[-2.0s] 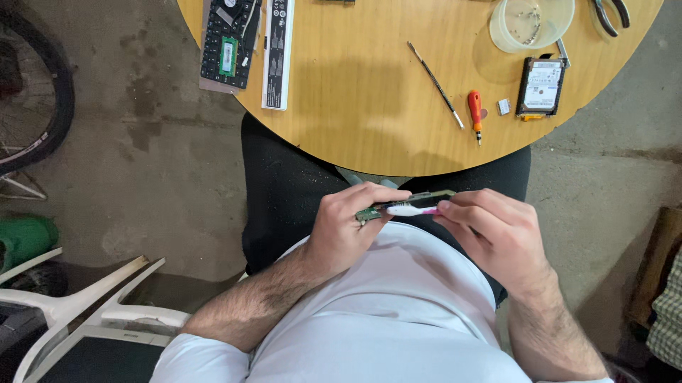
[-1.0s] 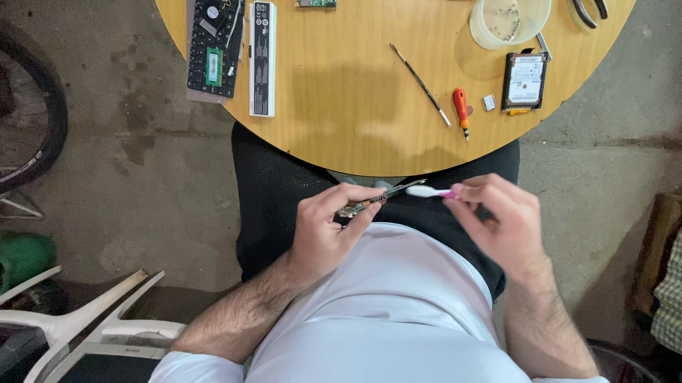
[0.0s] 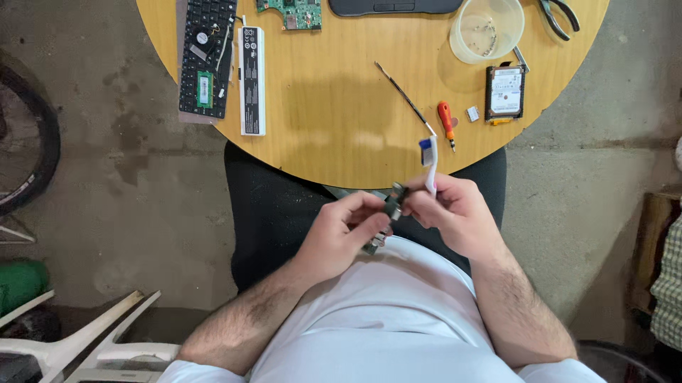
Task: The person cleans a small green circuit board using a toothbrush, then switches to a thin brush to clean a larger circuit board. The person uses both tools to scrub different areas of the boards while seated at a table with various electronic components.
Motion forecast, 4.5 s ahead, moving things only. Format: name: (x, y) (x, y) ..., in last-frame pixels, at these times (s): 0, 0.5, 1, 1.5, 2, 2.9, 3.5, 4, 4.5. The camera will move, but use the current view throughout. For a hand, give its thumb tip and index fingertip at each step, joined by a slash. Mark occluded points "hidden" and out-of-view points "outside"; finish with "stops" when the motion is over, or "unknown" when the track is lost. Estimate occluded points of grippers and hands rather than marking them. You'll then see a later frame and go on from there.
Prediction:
white and pink toothbrush: (430, 181) (400, 214) (407, 211) (406, 216) (417, 194) (463, 177) (440, 159) (377, 137) (361, 138)
narrow L-shaped green circuit board: (388, 216) (370, 208) (379, 211) (375, 213) (385, 225) (386, 185) (383, 192) (307, 145) (225, 109)
left hand: (391, 221)/(392, 210) (365, 195)/(377, 197) (376, 201)/(386, 202) (374, 201)/(383, 204) (393, 221)/(395, 218) (355, 188)/(360, 196) (366, 212)/(364, 195) (305, 175)/(297, 162) (226, 134)/(214, 125)
right hand: (408, 194)/(399, 205) (405, 221)/(401, 211) (410, 216)/(408, 209) (408, 217)/(408, 216) (420, 197)/(422, 201) (425, 182)/(433, 179) (413, 174)/(416, 164) (360, 145)/(359, 135) (342, 149)/(344, 154)

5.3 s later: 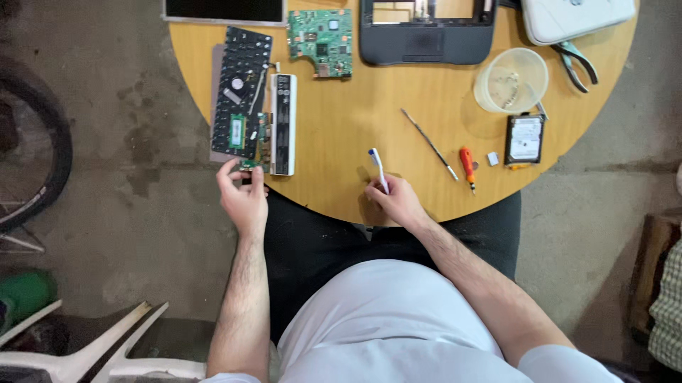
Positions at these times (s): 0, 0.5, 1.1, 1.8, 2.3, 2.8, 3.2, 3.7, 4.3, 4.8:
white and pink toothbrush: (384, 181) (403, 184) (494, 166) (496, 154) (498, 169) (452, 230) (445, 269) (445, 274) (440, 275) (434, 268)
small square wireless card with white label: (492, 159) (492, 159) (491, 159) (489, 159) (489, 170) (426, 243) (425, 252) (427, 263) (414, 255) (407, 254)
left hand: (257, 170)/(234, 161) (287, 185)/(280, 184) (401, 228)/(401, 212) (399, 234)/(404, 220) (411, 225)/(409, 208) (420, 253)/(416, 238) (420, 255)/(414, 245) (428, 266)/(424, 252) (421, 258)/(418, 248) (417, 256)/(413, 244)
right hand: (368, 190)/(368, 191) (385, 194)/(387, 196) (491, 167)/(499, 156) (485, 167)/(497, 162) (482, 176)/(485, 170) (430, 247)/(437, 239) (445, 279)/(436, 247) (443, 286)/(444, 271) (438, 284)/(440, 273) (433, 278)/(436, 266)

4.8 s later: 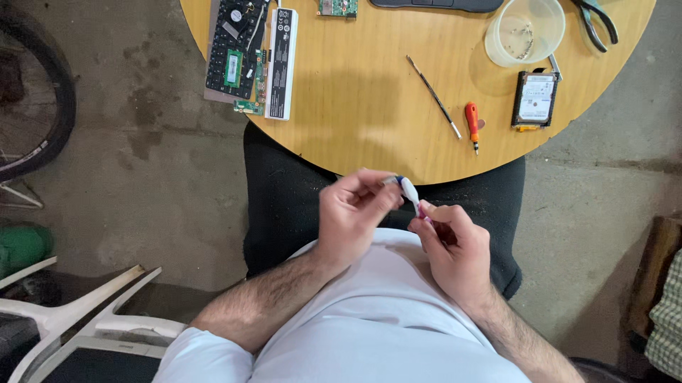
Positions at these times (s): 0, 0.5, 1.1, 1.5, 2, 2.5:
white and pink toothbrush: (421, 211) (423, 206) (428, 207) (441, 216) (428, 220) (455, 213)
small square wireless card with white label: (390, 181) (397, 184) (399, 181) (390, 192) (394, 197) (402, 204)
left hand: (401, 188)/(399, 178) (406, 193)/(403, 182) (406, 188)/(404, 176) (394, 197)/(392, 189) (402, 204)/(398, 195) (405, 209)/(401, 201)
right hand: (418, 222)/(423, 208) (420, 218)/(425, 205) (423, 214)/(429, 208) (439, 227)/(443, 216) (425, 225)/(426, 224) (443, 214)/(439, 203)

